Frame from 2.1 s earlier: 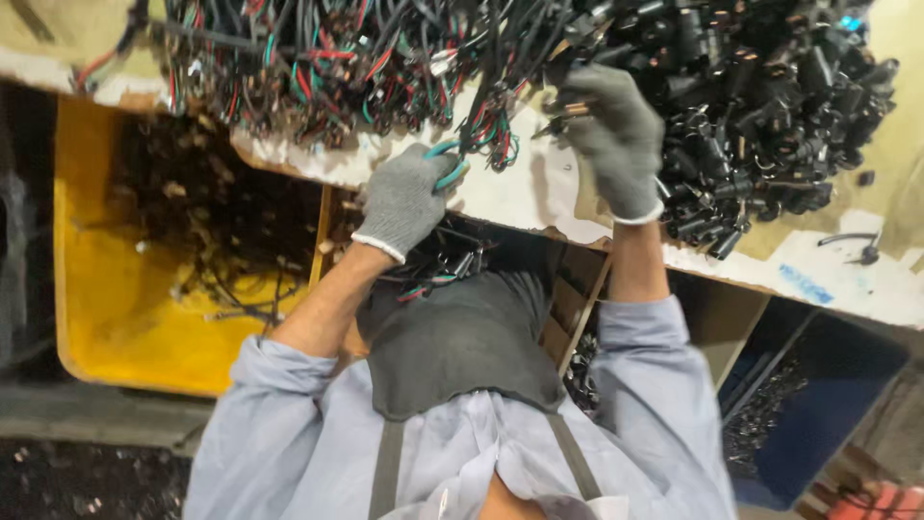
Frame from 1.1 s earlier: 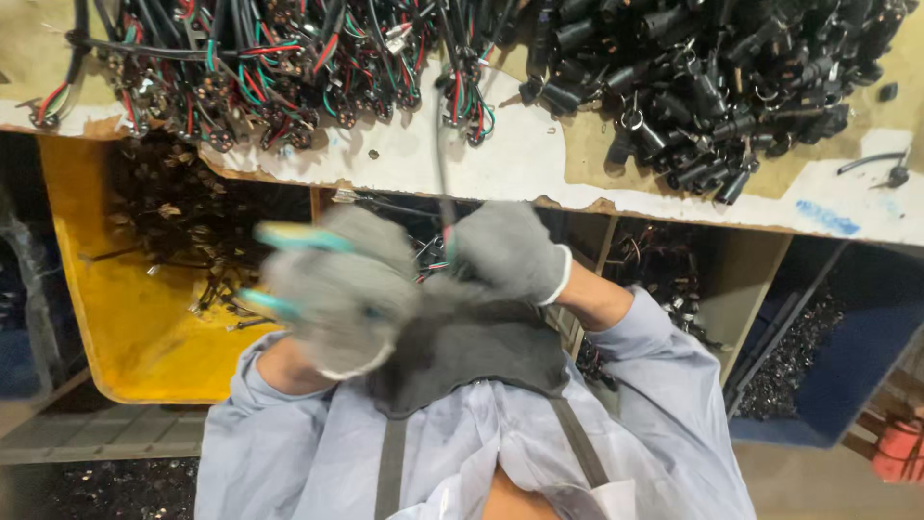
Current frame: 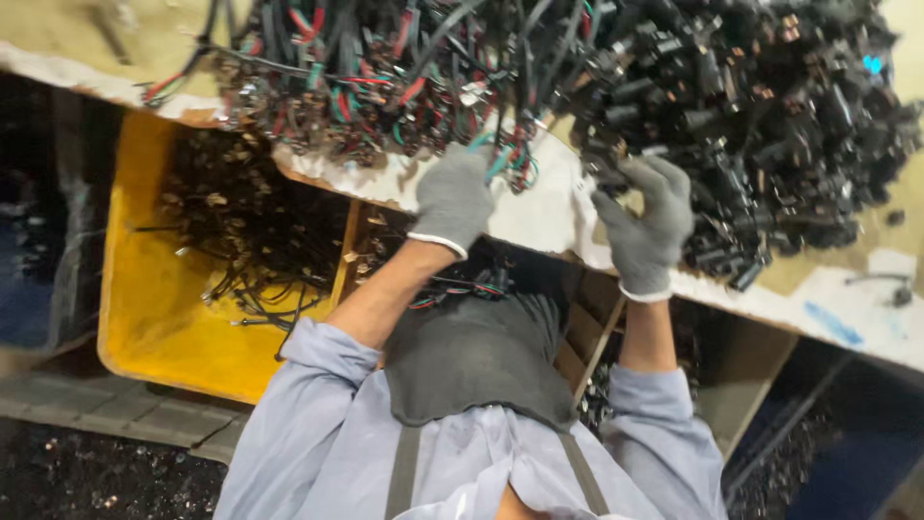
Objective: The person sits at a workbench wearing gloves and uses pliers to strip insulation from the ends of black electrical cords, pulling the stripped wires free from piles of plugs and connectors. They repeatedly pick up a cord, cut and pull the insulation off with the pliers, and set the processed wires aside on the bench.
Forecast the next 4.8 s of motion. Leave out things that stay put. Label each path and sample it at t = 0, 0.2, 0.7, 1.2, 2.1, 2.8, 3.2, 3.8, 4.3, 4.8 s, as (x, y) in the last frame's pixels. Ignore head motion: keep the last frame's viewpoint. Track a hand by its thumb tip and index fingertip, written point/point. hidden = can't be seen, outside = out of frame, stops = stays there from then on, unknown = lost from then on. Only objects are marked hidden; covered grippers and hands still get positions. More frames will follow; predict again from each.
teal-handled pliers: (488, 156) (495, 156) (469, 230) (474, 441) (471, 179) (469, 167) (484, 223) (390, 202) (541, 239) (493, 170)
black cord with colored wires: (501, 108) (516, 89) (511, 150) (431, 248) hidden hidden hidden hidden hidden hidden
black key switch barrel: (612, 176) (620, 206) (518, 263) hidden hidden hidden hidden hidden hidden hidden
black cord with colored wires: hidden hidden hidden hidden (506, 117) (505, 101) (537, 177) (529, 197) (399, 220) hidden
black key switch barrel: hidden hidden hidden hidden hidden (603, 204) (525, 275) (521, 287) hidden hidden
left hand: (507, 185)/(493, 153) (506, 188)/(501, 142) (503, 262)/(516, 221) (513, 413)/(525, 400) (484, 206)/(467, 183) (475, 181)/(474, 171) (518, 258)/(530, 231) (471, 270)/(474, 240) (551, 251)/(539, 230) (511, 187)/(504, 166)
right hand: (595, 193)/(623, 165) (633, 218)/(614, 192) (484, 296)/(503, 246) (478, 319)/(477, 300) (571, 170)/(589, 141) (584, 204)/(592, 173) (494, 309)/(502, 235) (489, 298)/(504, 275) (473, 334)/(473, 299) (611, 114)/(617, 101)

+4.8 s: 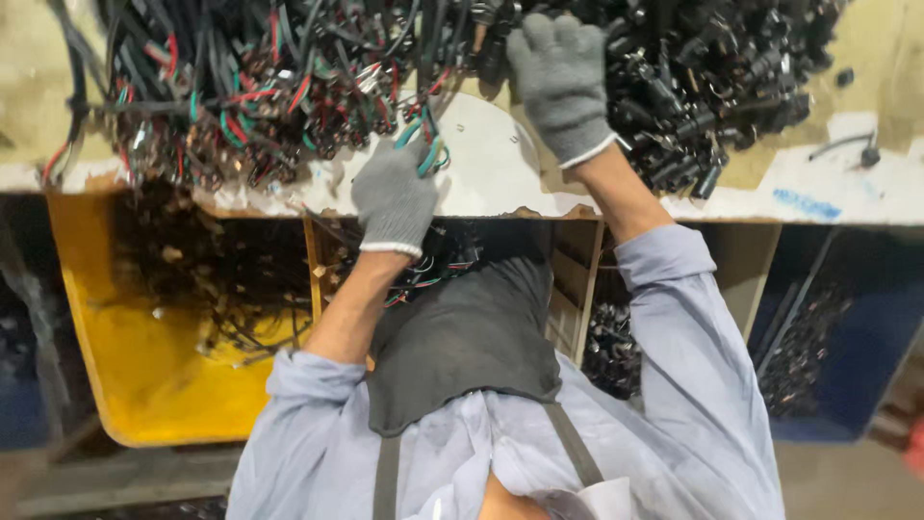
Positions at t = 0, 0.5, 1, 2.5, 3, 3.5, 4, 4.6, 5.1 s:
teal-handled pliers: (420, 146) (374, 144) (318, 224) (362, 151) (387, 236) (474, 258) (427, 140) (368, 172) (422, 101)
black cord with colored wires: (426, 72) (428, 104) (441, 157) hidden hidden hidden hidden hidden hidden
black key switch barrel: hidden (491, 204) (476, 245) hidden hidden hidden hidden hidden hidden
black cord with colored wires: hidden hidden hidden (423, 79) (451, 144) (335, 192) hidden hidden hidden
black key switch barrel: hidden hidden hidden (477, 206) (481, 248) hidden hidden hidden hidden
black cord with colored wires: hidden hidden hidden hidden hidden hidden (442, 87) (445, 99) (463, 65)
black key switch barrel: hidden hidden hidden hidden hidden hidden (594, 128) (487, 229) (527, 129)
left hand: (443, 157)/(430, 138) (425, 175)/(426, 142) (401, 259)/(393, 222) (428, 174)/(425, 152) (424, 258)/(416, 219) (473, 284)/(486, 252) (427, 159)/(427, 145) (423, 200)/(430, 167) (443, 122)/(420, 106)
right hand: (518, 52)/(518, 37) (462, 215)/(480, 185) (447, 280)/(454, 235) (453, 209)/(468, 185) (448, 282)/(457, 238) (449, 309)/(431, 282) (583, 167)/(576, 157) (455, 241)/(480, 217) (496, 132)/(523, 120)

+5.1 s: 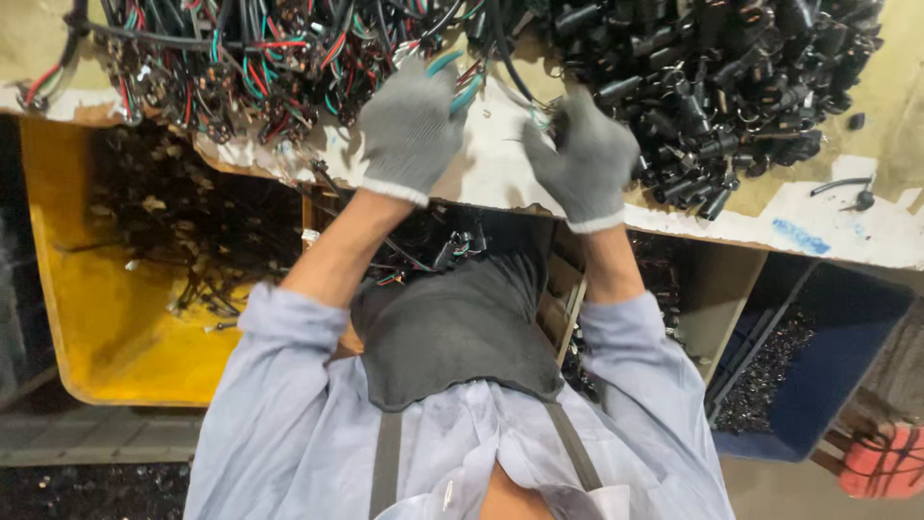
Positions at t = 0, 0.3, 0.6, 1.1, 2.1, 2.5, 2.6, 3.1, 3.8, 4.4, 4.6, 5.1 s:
teal-handled pliers: (453, 81) (421, 121) (431, 132) (438, 136) (493, 402) (447, 108) (420, 127) (439, 120) (443, 165) (471, 391) (573, 73) (452, 125)
black cord with colored wires: (502, 51) (477, 45) (476, 51) (487, 71) (401, 211) hidden hidden hidden hidden hidden hidden hidden
black key switch barrel: (556, 127) (576, 76) (559, 70) (536, 180) hidden hidden hidden hidden hidden hidden hidden hidden
black cord with colored wires: hidden hidden hidden hidden hidden (466, 45) (450, 69) (442, 42) (479, 103) (379, 232) hidden hidden
black key switch barrel: hidden hidden hidden hidden hidden hidden hidden (632, 35) (495, 215) hidden hidden hidden
black cord with colored wires: hidden hidden hidden (510, 44) (510, 44) (510, 44) (510, 44) (510, 44) (510, 44) (510, 44) (512, 27) (475, 65)
left hand: (471, 107)/(451, 86) (461, 143)/(450, 130) (447, 171)/(431, 144) (440, 153)/(449, 131) (509, 349)/(513, 340) (471, 124)/(467, 112) (450, 147)/(453, 132) (454, 153)/(439, 125) (485, 199)/(490, 159) (499, 297)/(501, 287) (579, 112)/(564, 110) (469, 148)/(466, 124)
right hand: (524, 125)/(553, 117) (539, 56)/(550, 54) (532, 66)/(549, 56) (506, 174)/(526, 166) (446, 296)/(436, 262) (571, 102)/(568, 81) (600, 56)/(593, 29) (654, 48)/(655, 9) (466, 257)/(481, 188) (455, 292)/(449, 265) (448, 296)/(446, 257) (584, 86)/(593, 74)

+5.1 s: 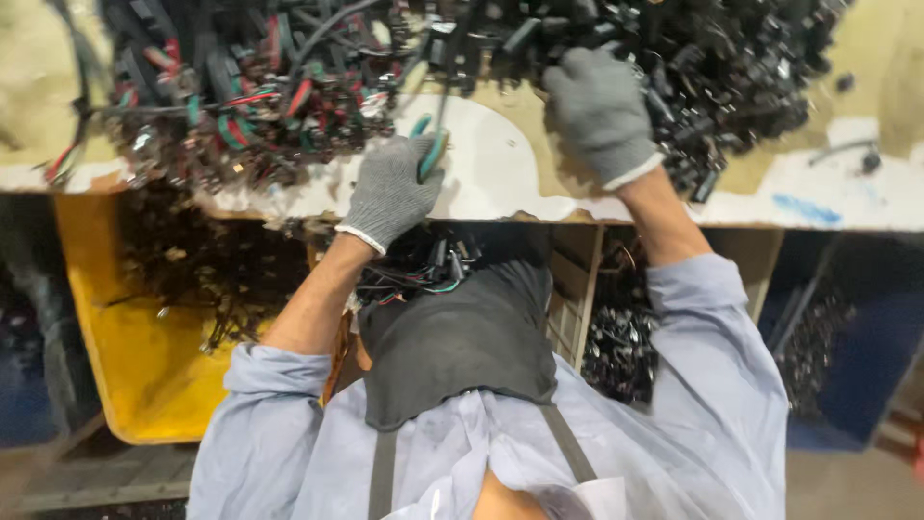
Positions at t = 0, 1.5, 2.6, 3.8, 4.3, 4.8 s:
teal-handled pliers: (427, 146) (426, 211) (327, 230) hidden (398, 14) (423, 78)
black cord with colored wires: (445, 87) (493, 151) (387, 276) hidden hidden hidden
black key switch barrel: (556, 79) (482, 234) hidden hidden hidden hidden
left hand: (446, 165)/(441, 143) (458, 229)/(461, 198) (357, 232)/(356, 227) (359, 60)/(321, 61) (416, 18)/(374, 1) outside
right hand: (550, 90)/(556, 77) (453, 266)/(443, 204) (402, 267)/(400, 253) (419, 157)/(418, 142) (449, 185)/(448, 168) (491, 247)/(495, 232)

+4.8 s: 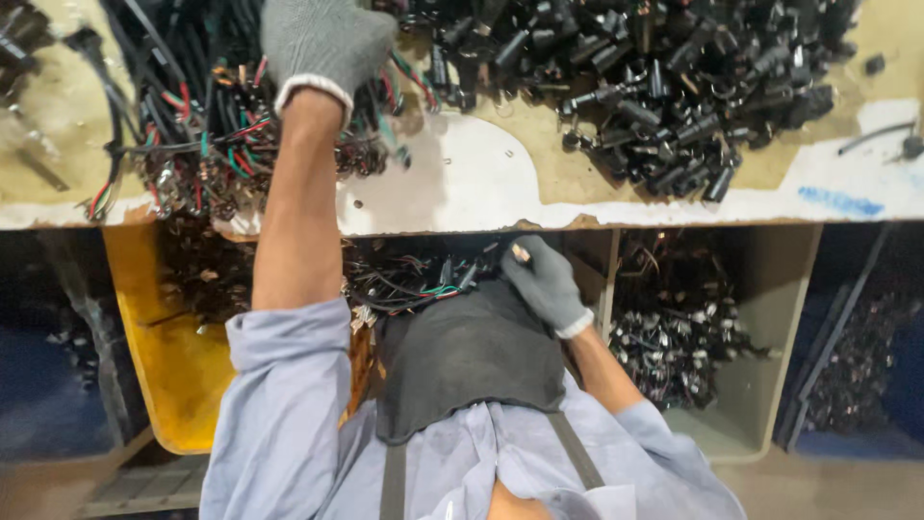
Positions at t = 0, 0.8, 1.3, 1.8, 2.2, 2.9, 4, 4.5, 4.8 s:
teal-handled pliers: (415, 99) (458, 193) (425, 180) (396, 189) (412, 189) (450, 202) (440, 210) (429, 206) (334, 226)
black key switch barrel: (521, 254) (622, 119) (560, 118) (508, 46) (554, 99) (673, 163) (524, 127) (505, 233) (495, 242)
black cord with colored wires: hidden hidden (440, 128) (430, 137) (431, 132) (444, 126) (445, 129) (443, 137) (414, 172)
left hand: (382, 1)/(365, 10) (468, 200)/(461, 190) (445, 211)/(427, 190) (420, 202)/(416, 186) (432, 202)/(415, 191) (452, 207)/(439, 202) (438, 224)/(439, 212) (434, 218)/(438, 200) (384, 253)/(393, 216)
right hand: (500, 259)/(503, 242) (598, 97)/(670, 62) (541, 108)/(556, 96) (460, 12)/(478, 20) (547, 101)/(579, 95) (677, 139)/(672, 137) (479, 120)/(496, 119) (478, 234)/(493, 225) (492, 260)/(498, 255)

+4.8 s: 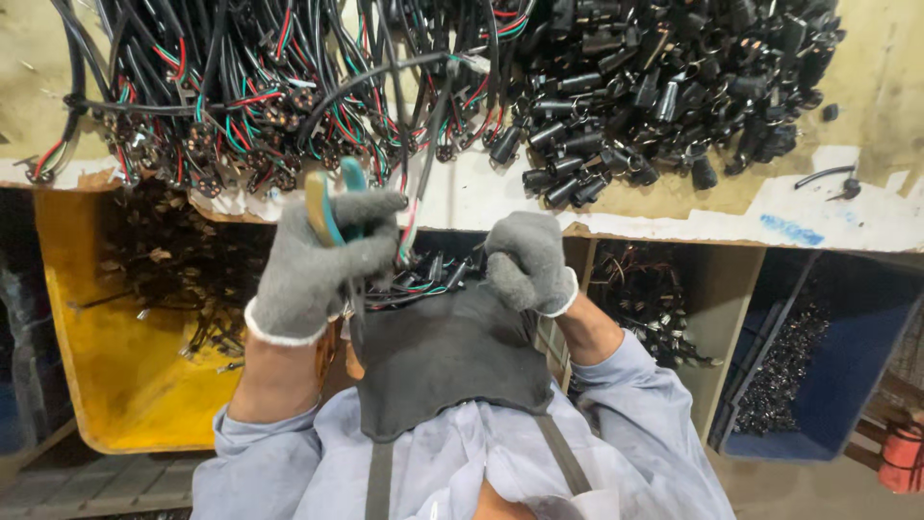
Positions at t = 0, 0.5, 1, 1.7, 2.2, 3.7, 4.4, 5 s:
teal-handled pliers: (338, 214) (418, 235) (487, 463) (406, 185) (367, 239) (347, 158) (382, 168) (439, 174)
black key switch barrel: (498, 244) (481, 257) hidden hidden hidden hidden hidden hidden
black cord with colored wires: (427, 166) (472, 162) (373, 269) hidden hidden hidden hidden hidden
black cord with colored wires: hidden (391, 137) (391, 137) (418, 131) (410, 193) hidden hidden hidden
black key switch barrel: hidden hidden hidden (547, 175) (470, 257) hidden hidden hidden
black cord with colored wires: hidden hidden hidden hidden hidden (420, 130) (454, 146) (455, 123)
black key switch barrel: hidden hidden hidden hidden hidden hidden (637, 174) (514, 244)
left hand: (391, 246)/(398, 209) (437, 243)/(434, 217) (483, 419)/(493, 387) (419, 195)/(410, 179) (422, 259)/(427, 234) (345, 170)/(328, 178) (415, 174)/(404, 171) (436, 187)/(439, 177)
right hand: (492, 260)/(497, 256) (453, 284)/(458, 235) (448, 341)/(440, 312) (537, 186)/(548, 163) (457, 272)/(456, 245) (497, 190)/(476, 167) (631, 168)/(614, 157) (488, 248)/(505, 237)

